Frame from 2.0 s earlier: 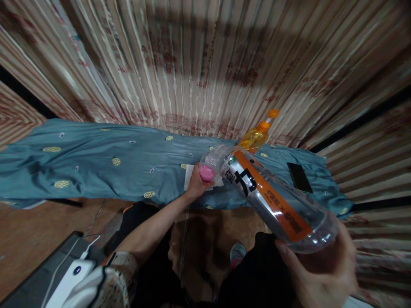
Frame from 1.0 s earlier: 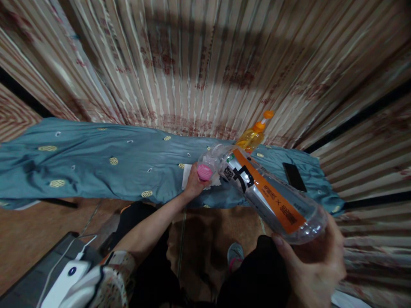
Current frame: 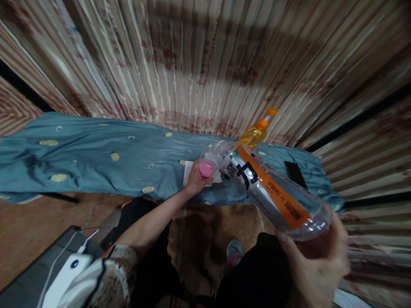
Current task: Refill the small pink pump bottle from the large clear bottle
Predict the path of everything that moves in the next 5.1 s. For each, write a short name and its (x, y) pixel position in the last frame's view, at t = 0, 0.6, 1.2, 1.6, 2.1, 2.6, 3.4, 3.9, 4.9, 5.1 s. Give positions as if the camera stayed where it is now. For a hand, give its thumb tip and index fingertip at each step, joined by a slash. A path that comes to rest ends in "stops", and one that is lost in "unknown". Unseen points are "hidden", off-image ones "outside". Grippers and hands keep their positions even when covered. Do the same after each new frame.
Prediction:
right hand: (272, 225)/(323, 203) (271, 225)/(323, 203) (271, 224)/(322, 202) (272, 223)/(324, 202) (272, 224)/(324, 203) (272, 223)/(323, 202) (272, 224)/(321, 203) (277, 217)/(322, 190) (275, 225)/(316, 196) (271, 227)/(316, 198)

